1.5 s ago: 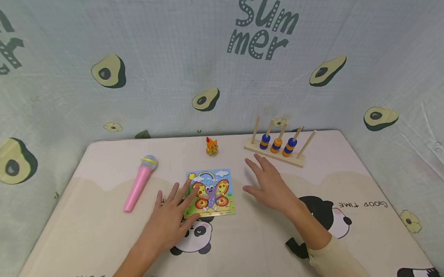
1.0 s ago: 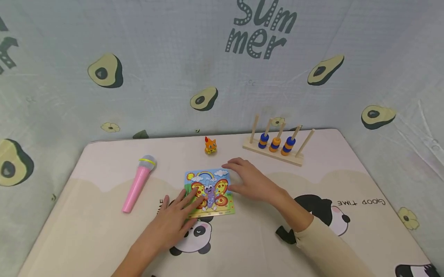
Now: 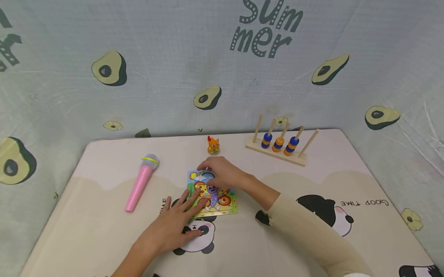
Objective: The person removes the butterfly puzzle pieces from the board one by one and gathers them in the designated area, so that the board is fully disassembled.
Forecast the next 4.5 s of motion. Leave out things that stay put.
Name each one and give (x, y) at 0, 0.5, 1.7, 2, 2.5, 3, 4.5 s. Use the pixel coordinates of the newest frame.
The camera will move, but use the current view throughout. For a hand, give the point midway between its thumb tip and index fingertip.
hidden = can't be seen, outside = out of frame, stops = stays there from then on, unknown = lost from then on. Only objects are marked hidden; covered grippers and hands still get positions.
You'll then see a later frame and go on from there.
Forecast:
puzzle piece with yellow sun: (196, 178) (197, 178) (197, 176) (201, 173) (217, 170) (230, 168) (241, 171)
right hand: (198, 177) (195, 179) (194, 178) (198, 177) (213, 173) (227, 170) (240, 170)

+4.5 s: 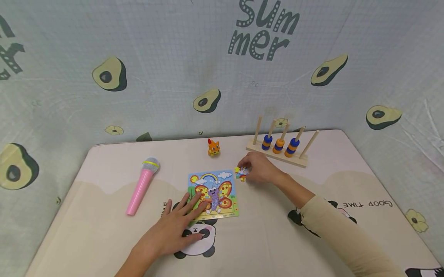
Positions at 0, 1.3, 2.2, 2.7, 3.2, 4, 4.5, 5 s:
right hand: (240, 172) (208, 180) (205, 184) (206, 183) (206, 183) (205, 182) (205, 183) (210, 180)

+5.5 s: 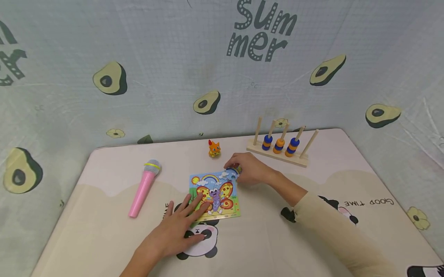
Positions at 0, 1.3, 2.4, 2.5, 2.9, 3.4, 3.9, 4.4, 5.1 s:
puzzle piece with rainbow: (232, 172) (254, 170) stops
right hand: (227, 174) (254, 170) (256, 170) (255, 170) (250, 170) (230, 176) (218, 181) stops

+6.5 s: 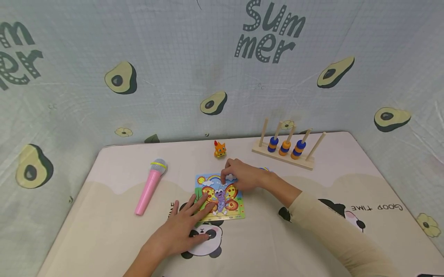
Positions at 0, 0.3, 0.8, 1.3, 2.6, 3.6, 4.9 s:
puzzle piece with cloud and wing tip: (231, 180) (231, 180) (231, 180) (230, 180) (258, 174) (280, 172) (278, 171)
right hand: (225, 186) (226, 185) (226, 187) (223, 183) (252, 173) (275, 171) (272, 170)

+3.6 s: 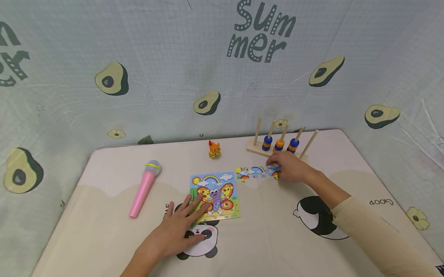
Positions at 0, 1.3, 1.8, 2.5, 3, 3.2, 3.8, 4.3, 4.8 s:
right hand: (270, 169) (266, 169) (237, 180) (205, 190) (196, 195) stops

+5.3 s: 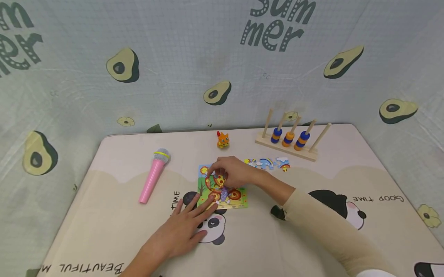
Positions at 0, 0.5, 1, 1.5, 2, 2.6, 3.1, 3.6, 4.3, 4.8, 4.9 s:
puzzle piece with yellow wing and greenery: (216, 181) (235, 178) (249, 178) (254, 179) (254, 179) (255, 179) (255, 180) hidden hidden hidden hidden
right hand: (214, 180) (230, 177) (244, 176) (250, 178) (251, 178) (251, 178) (251, 178) (232, 180) (218, 182) stops

